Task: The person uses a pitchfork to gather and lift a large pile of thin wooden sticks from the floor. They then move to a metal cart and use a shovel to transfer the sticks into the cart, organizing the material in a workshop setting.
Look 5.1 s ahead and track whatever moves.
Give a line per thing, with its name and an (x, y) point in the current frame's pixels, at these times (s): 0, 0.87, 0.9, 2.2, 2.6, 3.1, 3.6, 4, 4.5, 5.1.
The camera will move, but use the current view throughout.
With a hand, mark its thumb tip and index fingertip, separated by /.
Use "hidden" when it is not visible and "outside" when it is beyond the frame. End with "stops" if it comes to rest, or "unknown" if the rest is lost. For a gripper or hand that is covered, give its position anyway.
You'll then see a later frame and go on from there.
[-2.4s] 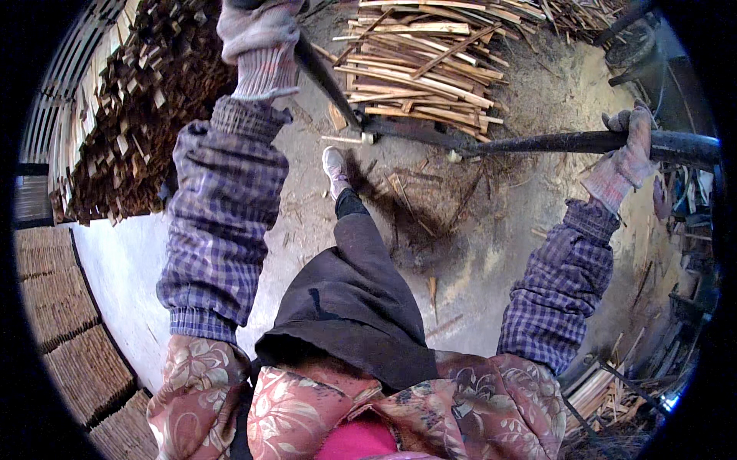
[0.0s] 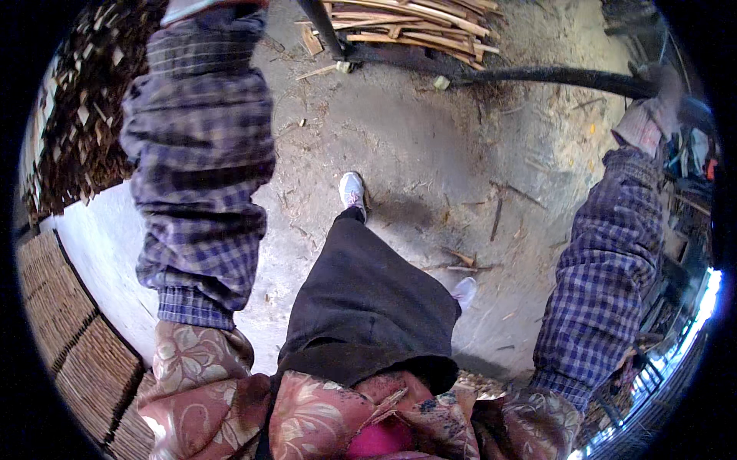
black metal cart loaded with sticks: (397, 58) (392, 58) (397, 60) (341, 208) (320, 176) (332, 175) stops
thin tan wooden stick: hidden hidden hidden hidden hidden (240, 116) (281, 61) (245, 57) (255, 57) outside
right hand: (668, 64)/(664, 58) (648, 53)/(638, 33) (649, 56)/(639, 33) (458, 397)/(485, 374) (475, 369)/(486, 352) (214, 187)/(229, 176) (293, 83)/(317, 75) (258, 118)/(271, 123) (230, 158)/(225, 169) (310, 73)/(322, 80)

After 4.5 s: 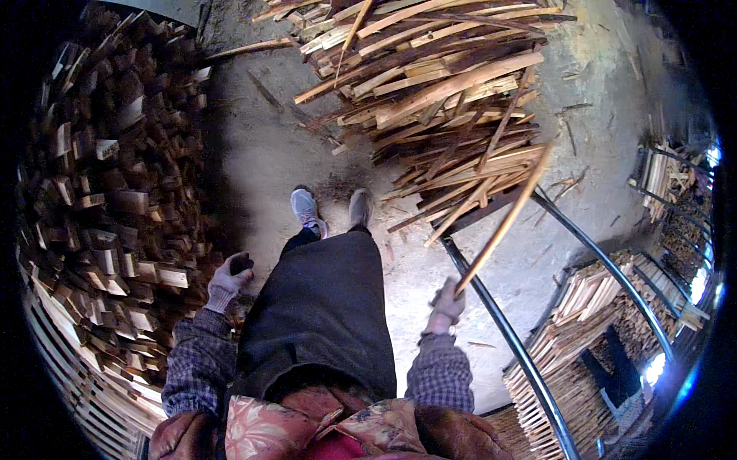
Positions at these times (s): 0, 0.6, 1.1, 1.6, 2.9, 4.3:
thin tan wooden stick: (507, 219) (366, 3) stops
narrow orange-brown wooden sticks: (248, 49) (248, 49) (248, 49) (251, 50) (299, 72) (276, 68)
left hand: (249, 272)/(246, 257) (291, 194)/(282, 182) (283, 76)/(271, 77) (282, 43)/(274, 47) (318, 93)/(329, 92) (292, 62)/(296, 67)
right hand: (452, 278)/(448, 286) (453, 159)/(460, 156) outside outside outside outside

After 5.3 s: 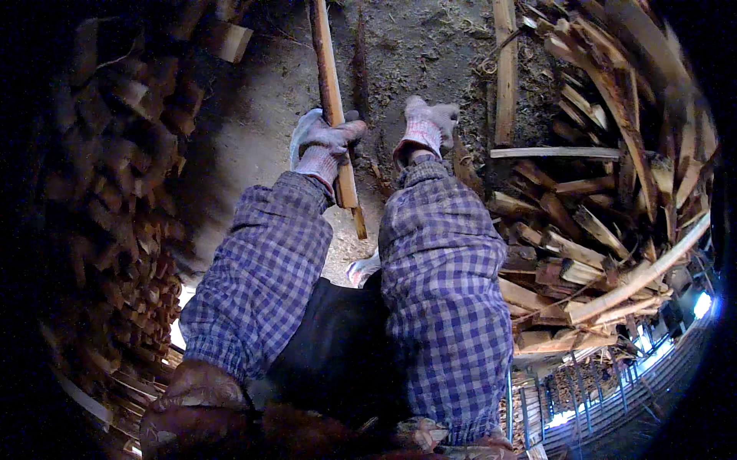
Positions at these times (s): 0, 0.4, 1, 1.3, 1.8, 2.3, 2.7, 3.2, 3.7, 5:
narrow orange-brown wooden sticks: (332, 103) (312, 105) (304, 109) (306, 112) (324, 111) (320, 161) (309, 207) (340, 101) (521, 120) (477, 336)
flat pale wooden plank: (506, 69) (506, 69) (504, 35) (503, 33) (460, 62) (440, 349) outside hidden hidden hidden
left hand: (355, 126)/(342, 116) (338, 132)/(325, 122) (336, 136)/(331, 131) (339, 133)/(334, 126) (366, 147)/(353, 129) (351, 308)/(357, 301) (346, 435)/(339, 423) outside outside (359, 416)/(369, 398)
right hand: (413, 98)/(452, 109) (398, 49)/(448, 62) (489, 60)/(536, 83) (477, 71)/(521, 82) (481, 72)/(436, 55) (455, 404)/(391, 358) outside/(500, 447) unknown

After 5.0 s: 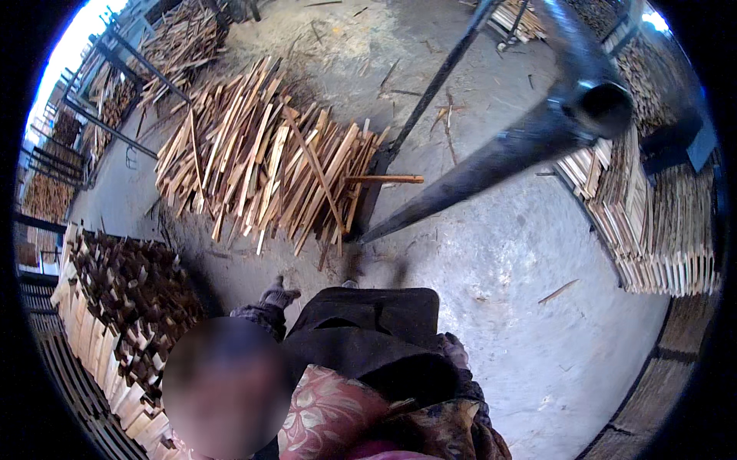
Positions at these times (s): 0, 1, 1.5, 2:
narrow orange-brown wooden sticks: (385, 178) (385, 178) (398, 195) (392, 205)
left hand: (301, 295)/(281, 279) (390, 208)/(380, 183) (369, 216)/(365, 215) (373, 230)/(360, 214)
right hand: (440, 337)/(446, 334) (506, 345)/(506, 352) (518, 325)/(516, 332) (535, 307)/(533, 313)

